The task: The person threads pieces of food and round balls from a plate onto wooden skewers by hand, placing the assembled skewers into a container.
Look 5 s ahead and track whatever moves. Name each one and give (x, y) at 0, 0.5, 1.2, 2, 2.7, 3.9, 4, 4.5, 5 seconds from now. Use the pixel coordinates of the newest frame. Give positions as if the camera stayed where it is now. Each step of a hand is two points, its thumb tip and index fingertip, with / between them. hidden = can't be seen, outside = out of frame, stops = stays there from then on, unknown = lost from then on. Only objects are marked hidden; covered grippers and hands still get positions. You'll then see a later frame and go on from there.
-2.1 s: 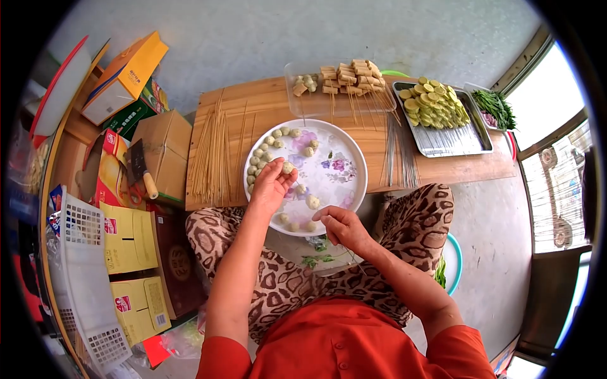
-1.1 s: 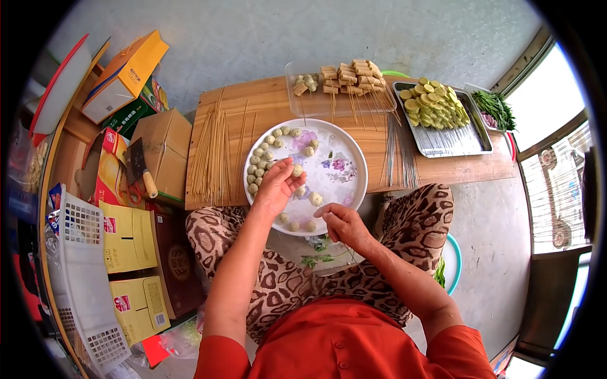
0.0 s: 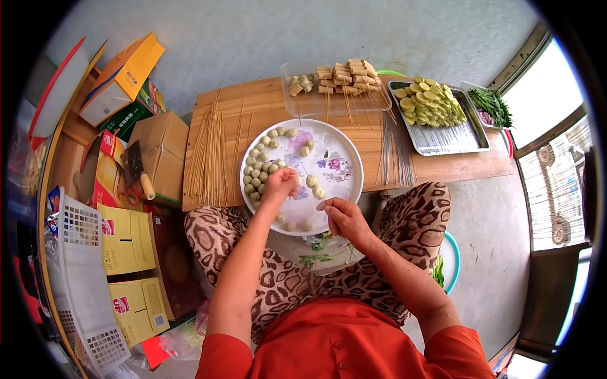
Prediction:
pale green food ball: (315, 194) (313, 200) (313, 199) (304, 191) (300, 190) (321, 191) (316, 195) (309, 203) (307, 203)
pale green food ball: (307, 183) (304, 190) (305, 188) (297, 180) (294, 179) (316, 179) (309, 185) (300, 193) (299, 192)
pale green food ball: (295, 180) (293, 175) (291, 168) (292, 171) (291, 170) (310, 170) (303, 176) (292, 184) (291, 183)
pale green food ball: hidden hidden hidden hidden hidden (288, 174) (282, 167) stops

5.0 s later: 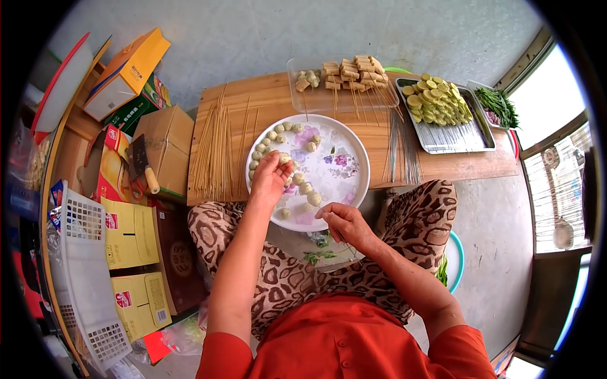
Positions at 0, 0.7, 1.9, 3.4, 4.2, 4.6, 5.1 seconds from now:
pale green food ball: (314, 198) (316, 191) (300, 84) hidden hidden hidden hidden
pale green food ball: (305, 188) (308, 180) (295, 78) hidden hidden hidden hidden
pale green food ball: (298, 178) (302, 170) (290, 72) hidden hidden hidden hidden
pale green food ball: (285, 159) (295, 162) (285, 67) hidden hidden hidden hidden
left hand: (275, 155)/(277, 153) (288, 158)/(289, 153) (259, 146)/(263, 140) (266, 145)/(273, 139) (280, 148)/(287, 145) (280, 149)/(287, 147) (289, 153)/(296, 151)
right hand: (326, 214)/(319, 219) (326, 207)/(318, 211) (321, 114)/(314, 115) (376, 102)/(379, 110) (394, 170)/(397, 173) (395, 167)/(396, 169) (391, 169)/(390, 173)

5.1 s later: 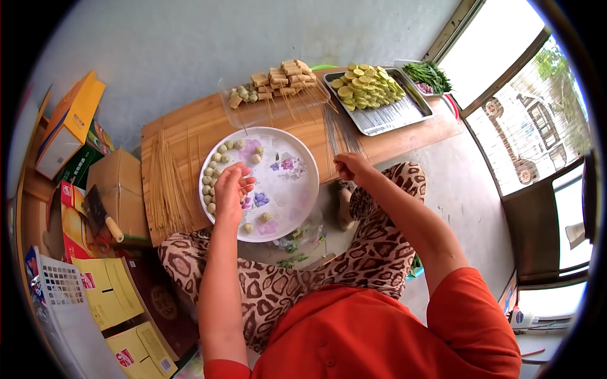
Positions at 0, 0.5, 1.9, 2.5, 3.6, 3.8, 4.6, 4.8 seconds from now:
thin metal skewer: (336, 152) (300, 250) (317, 211) (306, 215) (306, 234) (307, 225) (287, 235) (284, 238)
pale green food ball: hidden hidden hidden hidden (269, 196) (258, 206) (241, 207) (239, 207)
left hand: (237, 169)/(243, 165) (249, 177)/(254, 177) (250, 159)/(253, 148) (248, 168)/(248, 159) (270, 201)/(265, 189) (259, 210)/(254, 195) (231, 209)/(236, 200) (231, 208)/(236, 201)
right hand: (336, 159)/(336, 163) (305, 256)/(307, 259) (317, 206)/(313, 211) (308, 212)/(302, 218) (304, 214)/(300, 218) (304, 216)/(299, 219) (294, 233)/(287, 237) (288, 240)/(282, 244)

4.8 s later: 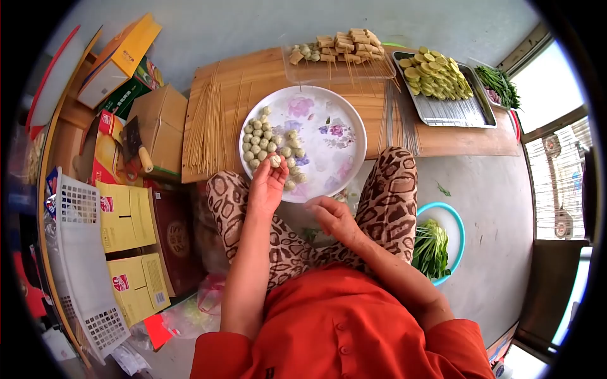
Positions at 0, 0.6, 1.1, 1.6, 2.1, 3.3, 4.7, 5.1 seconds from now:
pale green food ball: (275, 161) (271, 159) (272, 161) (277, 161) (291, 166) (305, 180) hidden (301, 186)
left hand: (266, 160)/(273, 154) (261, 159)/(270, 153) (264, 159)/(271, 153) (268, 160)/(274, 153) (281, 164)/(286, 158) (267, 162)/(272, 159) (268, 161)/(270, 158) (276, 163)/(278, 159)

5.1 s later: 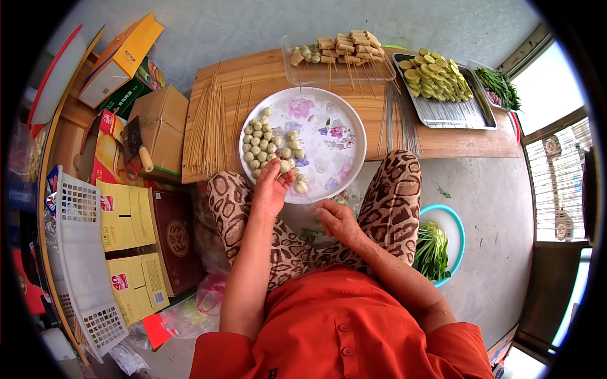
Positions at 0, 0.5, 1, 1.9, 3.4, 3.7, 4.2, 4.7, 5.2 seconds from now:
thin metal skewer: (313, 204) (318, 201) (329, 196) (331, 195) (317, 204) (317, 204) (318, 203) (320, 204) (326, 201)
pale green food ball: (301, 187) (305, 180) (324, 181) (326, 181) (310, 197) (310, 197) (311, 196) (312, 194) (318, 187)
pale green food ball: (285, 166) (298, 171) (319, 170) (322, 171) (302, 187) (302, 187) (302, 187) (305, 184) (313, 176)
pale green food ball: hidden hidden hidden hidden (279, 160) (280, 161) (284, 162) (290, 164) (307, 167)
left hand: (276, 164)/(278, 160) (292, 170)/(291, 163) (293, 167)/(293, 166) (305, 185)/(305, 170) (273, 161)/(282, 157) (275, 162)/(283, 157) (279, 163)/(285, 160) (287, 166)/(291, 163) (292, 167)/(293, 163)
right hand: (318, 210)/(312, 212) (322, 205)/(314, 207) (330, 193)/(322, 197) (333, 193)/(325, 197) (321, 208)/(314, 212) (321, 208)/(313, 213) (321, 208)/(313, 212) (321, 206)/(314, 210) (327, 199)/(319, 202)

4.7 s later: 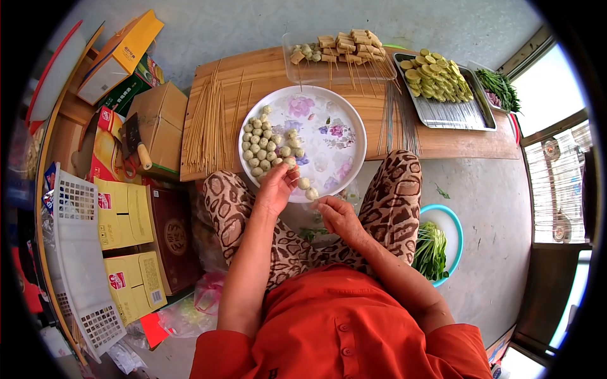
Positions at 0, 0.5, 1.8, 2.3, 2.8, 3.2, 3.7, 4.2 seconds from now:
pale green food ball: (289, 162) (307, 166) (291, 179) (292, 179) (292, 178) (294, 176) stops
pale green food ball: hidden hidden (277, 162) (277, 163) (279, 163) (286, 164) stops
left hand: (286, 164)/(291, 162) (291, 166)/(293, 162) (270, 159)/(276, 158) (271, 160)/(277, 159) (273, 160)/(279, 159) (280, 161)/(285, 160) (284, 162)/(289, 159) (286, 163)/(291, 161)

